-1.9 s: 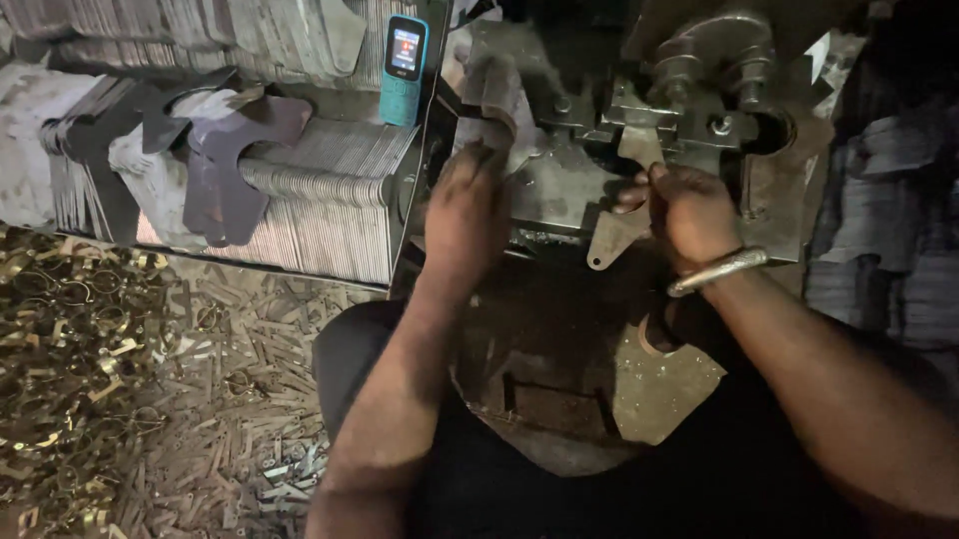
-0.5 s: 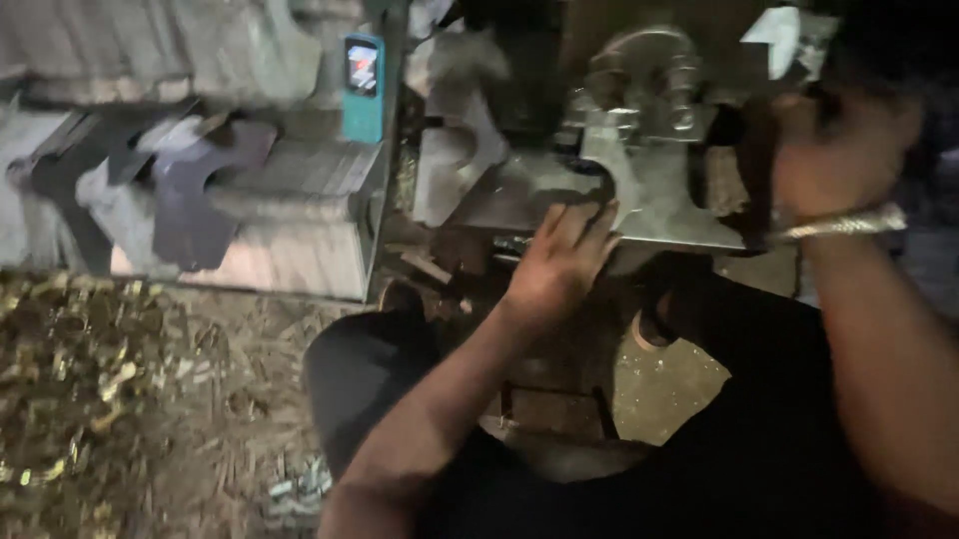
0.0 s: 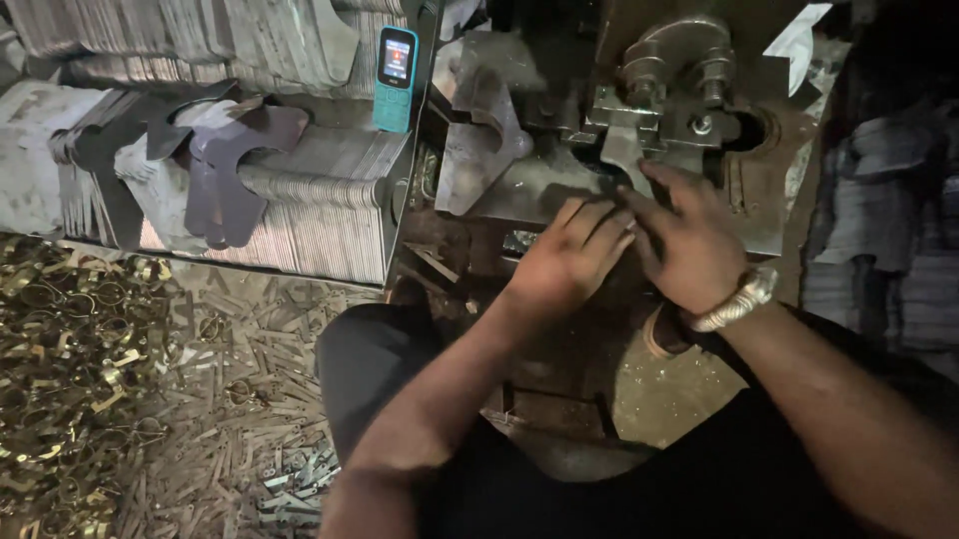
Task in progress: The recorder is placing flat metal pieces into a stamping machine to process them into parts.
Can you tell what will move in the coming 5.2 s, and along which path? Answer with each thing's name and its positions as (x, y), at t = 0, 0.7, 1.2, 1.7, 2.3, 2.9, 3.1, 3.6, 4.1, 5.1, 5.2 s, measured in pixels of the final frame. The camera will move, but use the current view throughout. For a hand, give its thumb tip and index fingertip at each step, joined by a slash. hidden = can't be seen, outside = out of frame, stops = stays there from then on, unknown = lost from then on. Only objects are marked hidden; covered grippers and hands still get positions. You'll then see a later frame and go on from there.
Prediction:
flat notched metal plate: (632, 172) (632, 192) (630, 191) (776, 182) (786, 156) (786, 156) (786, 156) (786, 156) (786, 156) hidden hidden
flat notched metal plate: (502, 144) (502, 144) (502, 144) (658, 180) (643, 166) (637, 170) (631, 200) (629, 208) (622, 205) (778, 146) (778, 146)
flat notched metal plate: hidden hidden hidden (510, 139) (510, 139) (510, 139) (510, 139) (510, 139) (510, 139) (637, 181) (639, 177)
left hand: (622, 250)/(629, 225) (500, 186)/(489, 147) (495, 185)/(495, 148) (618, 244)/(636, 211) (628, 233)/(636, 202) (634, 237)/(629, 202) (632, 254)/(624, 206) (496, 201)/(489, 161) (509, 199)/(505, 162) (633, 235)/(634, 203) (632, 236)/(633, 208)
right hand: (642, 235)/(624, 193) (642, 163)/(629, 176) (644, 166)/(629, 177) (800, 162)/(785, 169) (794, 108)/(807, 104) (650, 230)/(636, 184) (647, 245)/(635, 209) (645, 175)/(629, 189) (648, 168)/(633, 182) (797, 120)/(823, 115) (790, 128)/(821, 118)

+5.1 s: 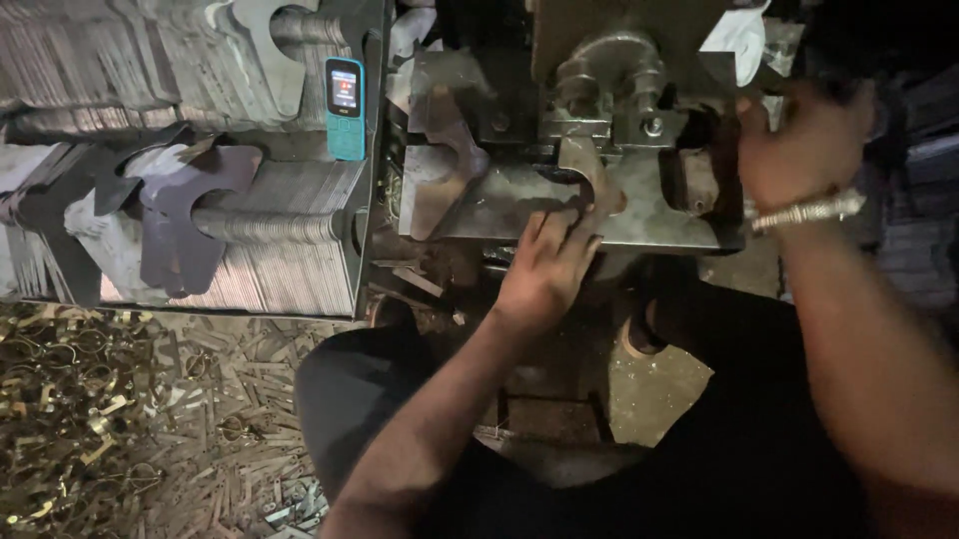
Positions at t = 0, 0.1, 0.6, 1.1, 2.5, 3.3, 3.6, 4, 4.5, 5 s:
flat notched metal plate: (596, 186) (598, 181) (581, 193) (586, 199) (722, 148) (724, 144) (724, 144) (724, 144) (724, 144) hidden
flat notched metal plate: (462, 162) (462, 162) (462, 162) (462, 162) (598, 182) (573, 239) (593, 215) (585, 200) (603, 216) (720, 145)
flat notched metal plate: hidden hidden hidden hidden (456, 154) (456, 154) (456, 154) (456, 154) (564, 168) (593, 181)
left hand: (594, 243)/(591, 211) (592, 245)/(591, 217) (589, 257)/(583, 223) (456, 203)/(443, 170) (592, 241)/(594, 206) (560, 269)/(542, 218) (448, 211)/(437, 174) (451, 204)/(445, 169) (555, 259)/(559, 219) (588, 241)/(588, 202)
right hand: (747, 112)/(772, 105) (738, 123)/(768, 110) (604, 251)/(585, 220) (598, 163)/(587, 179) (744, 99)/(758, 94) (593, 257)/(585, 231) (600, 189)/(588, 204) (593, 167)/(583, 184) (627, 193)/(622, 194) (748, 120)/(755, 101)

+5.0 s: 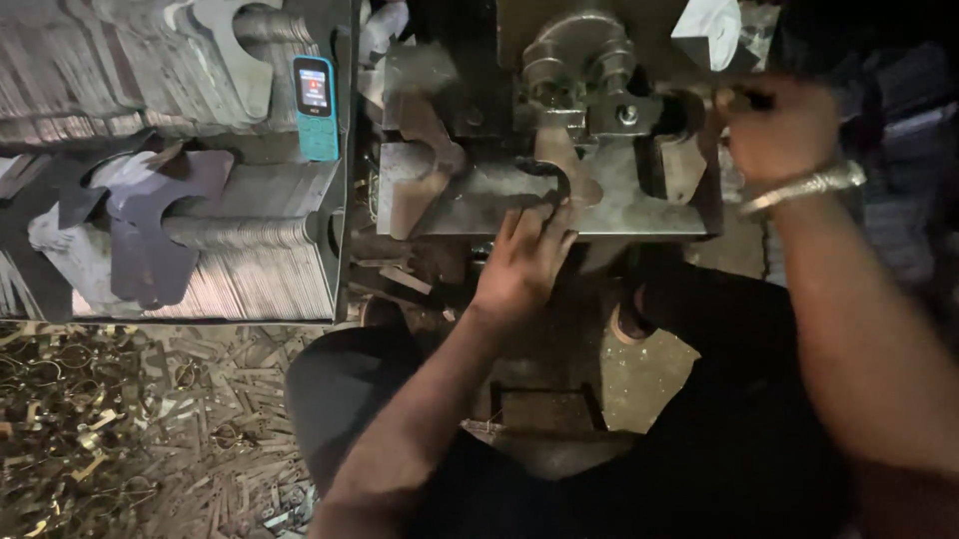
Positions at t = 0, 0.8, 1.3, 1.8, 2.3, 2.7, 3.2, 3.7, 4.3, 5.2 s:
flat notched metal plate: (574, 180) (556, 185) (566, 218) (561, 206) (645, 207) (698, 148) (701, 142) (701, 142) (701, 142) hidden
flat notched metal plate: (439, 162) (439, 162) (439, 162) (439, 162) (570, 188) (572, 186) (572, 189) (554, 236) (566, 201) (709, 171)
flat notched metal plate: hidden hidden hidden hidden (426, 168) (426, 168) (426, 168) (426, 168) (426, 168) (581, 196)
left hand: (571, 241)/(569, 201) (565, 269)/(557, 239) (437, 217)/(412, 178) (430, 213)/(421, 176) (557, 261)/(563, 226) (566, 249)/(563, 219) (568, 254)/(569, 221) (476, 243)/(462, 195) (428, 210)/(420, 175) (578, 264)/(579, 232)
right hand: (732, 111)/(738, 92) (579, 248)/(563, 213) (576, 187)/(565, 199) (571, 174)/(560, 193) (663, 201)/(662, 206) (721, 107)/(739, 98) (639, 215)/(622, 184) (575, 245)/(569, 243) (572, 167)/(562, 182) (732, 157)/(726, 158)

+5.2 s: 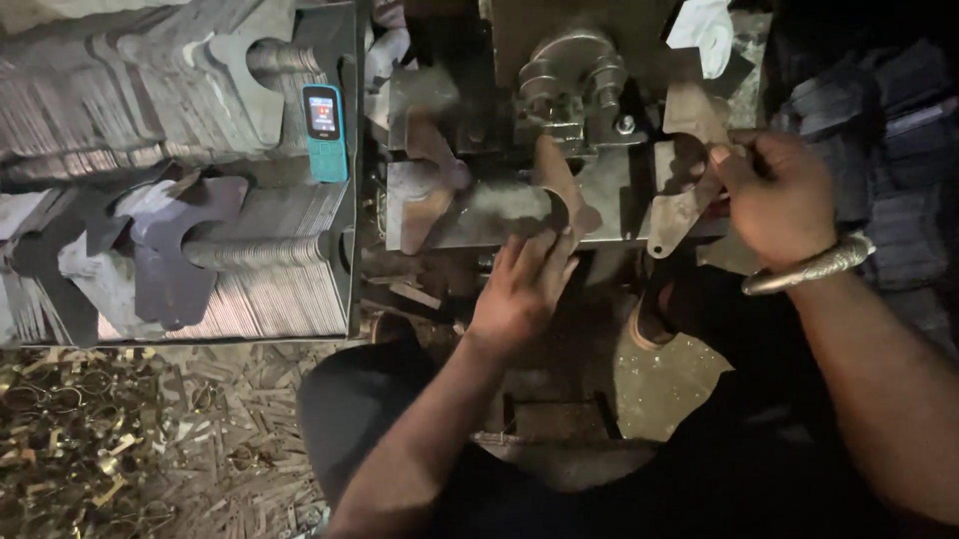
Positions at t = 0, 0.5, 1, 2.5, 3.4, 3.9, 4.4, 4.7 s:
flat notched metal plate: (695, 168) (692, 150) (700, 137) (700, 137) hidden hidden hidden hidden
flat notched metal plate: (569, 195) (573, 183) (563, 180) (557, 204) (694, 135) stops
flat notched metal plate: (441, 177) (441, 177) (441, 177) (453, 178) (574, 185) (567, 184) (559, 232) (569, 216)
left hand: (572, 262)/(571, 230) (571, 243)/(569, 212) (571, 245)/(570, 210) (472, 242)/(478, 209) (574, 244)/(572, 212) (570, 247)/(566, 215) (547, 284)/(544, 235) (432, 222)/(415, 180)
right hand: (715, 152)/(709, 154) (709, 110)/(720, 101) (624, 204)/(603, 179) (584, 182)/(580, 189) (718, 91)/(723, 82) (632, 171)/(631, 159) (570, 254)/(557, 234) (574, 194)/(562, 211)

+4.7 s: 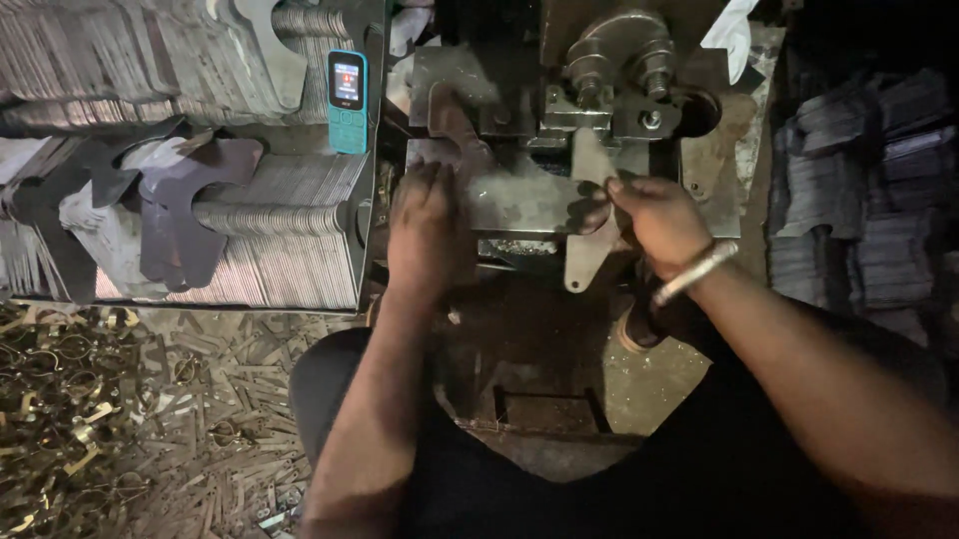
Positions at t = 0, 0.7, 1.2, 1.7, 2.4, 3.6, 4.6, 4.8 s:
flat notched metal plate: (599, 213) (587, 199) (714, 179) (720, 142) (733, 145) (733, 145) hidden hidden
flat notched metal plate: (466, 144) (466, 144) (608, 185) (609, 177) (597, 233) (608, 215) (732, 145) (732, 145)
flat notched metal plate: hidden hidden (478, 155) (478, 155) (478, 155) (546, 183) (611, 178) (606, 174)
left hand: (461, 208)/(449, 164) (457, 198)/(456, 162) (593, 250)/(598, 215) (600, 241)/(600, 204) (563, 266)/(567, 217) (526, 246)/(533, 223) (607, 244)/(607, 208) (604, 246)/(606, 218)
right hand: (605, 191)/(592, 207) (597, 167)/(583, 184) (737, 172)/(733, 172) (757, 102)/(771, 88) (607, 249)/(599, 223) (626, 201)/(619, 206) (737, 135)/(749, 125) (639, 231)/(626, 192)

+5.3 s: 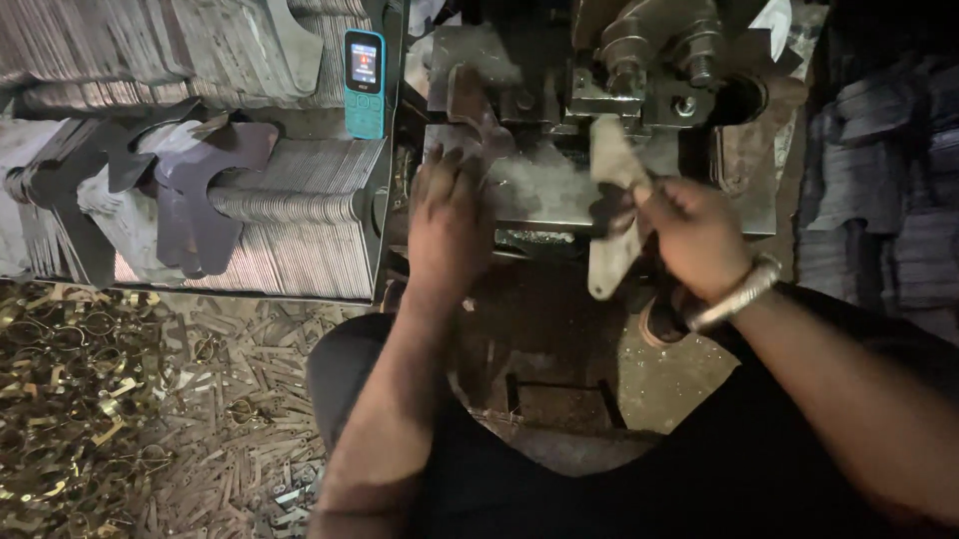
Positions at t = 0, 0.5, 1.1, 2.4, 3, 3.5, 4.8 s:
flat notched metal plate: (625, 207) (612, 190) (663, 210) (756, 142) stops
flat notched metal plate: (482, 129) (482, 129) (520, 152) (610, 149) (565, 196) (604, 211) (618, 211)
flat notched metal plate: hidden hidden (474, 130) (474, 130) (474, 130) (474, 130) (540, 182)
left hand: (490, 192)/(477, 151) (478, 189)/(474, 158) (514, 217)/(520, 185) (531, 236)/(546, 215) (497, 207)/(489, 163) (467, 200)/(458, 163) (506, 216)/(521, 185)
right hand: (636, 204)/(630, 217) (627, 159)/(614, 173) (682, 204)/(678, 215) (611, 189)/(616, 168) (604, 224)/(592, 227) (626, 185)/(608, 204) (647, 194)/(635, 193)

